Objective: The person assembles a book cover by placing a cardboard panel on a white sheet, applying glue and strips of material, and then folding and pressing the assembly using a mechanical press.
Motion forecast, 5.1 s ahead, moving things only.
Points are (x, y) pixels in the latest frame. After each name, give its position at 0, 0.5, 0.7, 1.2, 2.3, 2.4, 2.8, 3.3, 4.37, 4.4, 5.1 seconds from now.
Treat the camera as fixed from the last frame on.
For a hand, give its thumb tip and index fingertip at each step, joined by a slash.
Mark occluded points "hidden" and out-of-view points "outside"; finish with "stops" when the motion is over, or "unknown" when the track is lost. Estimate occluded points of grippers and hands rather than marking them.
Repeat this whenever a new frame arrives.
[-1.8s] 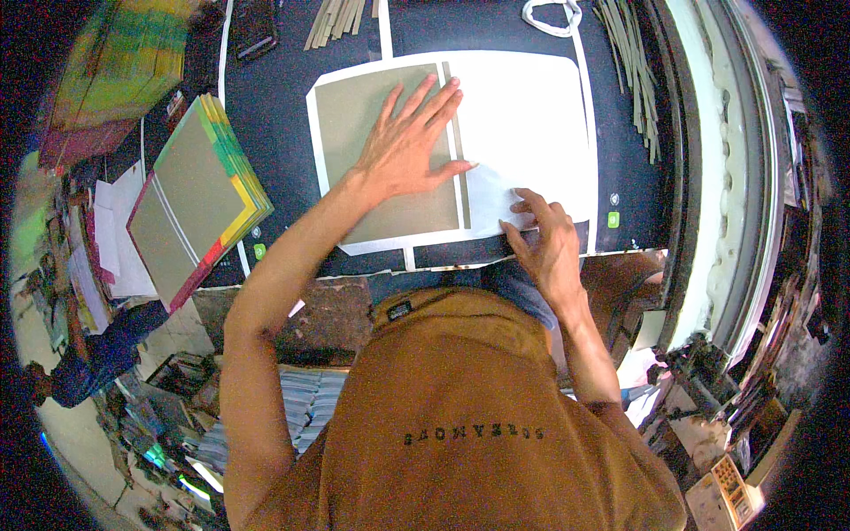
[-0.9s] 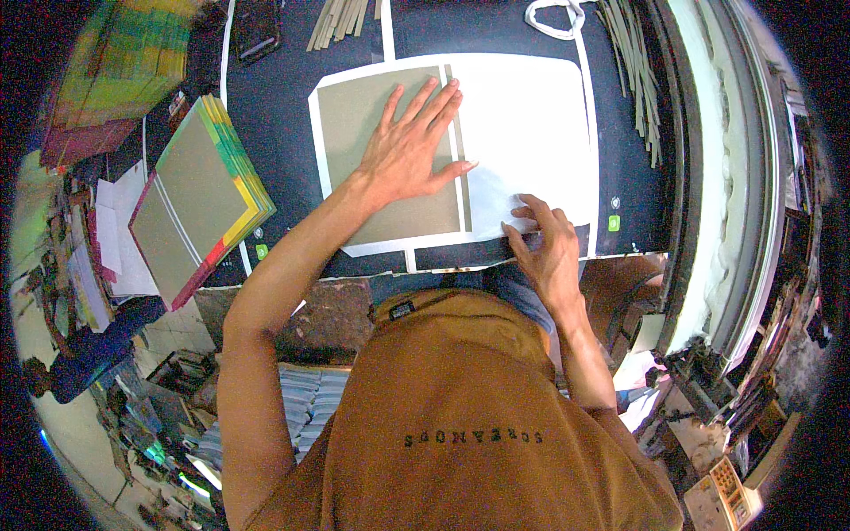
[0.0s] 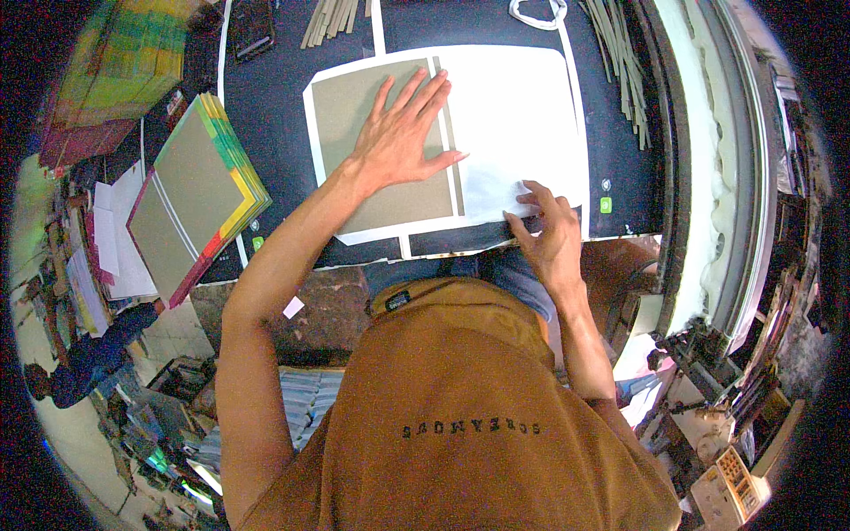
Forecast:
grey cardboard panel: hidden outside outside outside (521, 117) (518, 119) (507, 122) (502, 122) (511, 129) stops
left hand: (458, 156)/(444, 82) outside outside outside (464, 133)/(441, 83) (472, 147)/(451, 94) (468, 149)/(453, 99) (462, 150)/(450, 99) (455, 149)/(447, 99) (455, 149)/(448, 99) (420, 147)/(407, 107)
right hand: (512, 216)/(525, 184) (555, 230)/(587, 195) (575, 231)/(609, 202) (572, 203)/(609, 170) (575, 114)/(592, 114) (565, 116)/(582, 117) (554, 121)/(571, 123) (548, 128)/(570, 123) unknown

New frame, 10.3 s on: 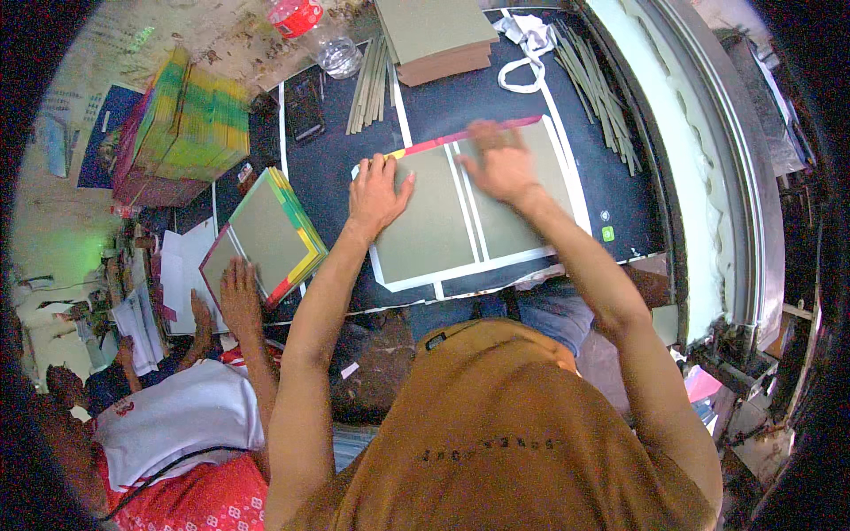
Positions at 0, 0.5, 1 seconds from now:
left hand: (413, 176)/(393, 162) (411, 182)/(377, 152) (469, 303)/(468, 268)
right hand: (469, 154)/(484, 122) (517, 139)/(525, 118) (524, 295)/(519, 262)

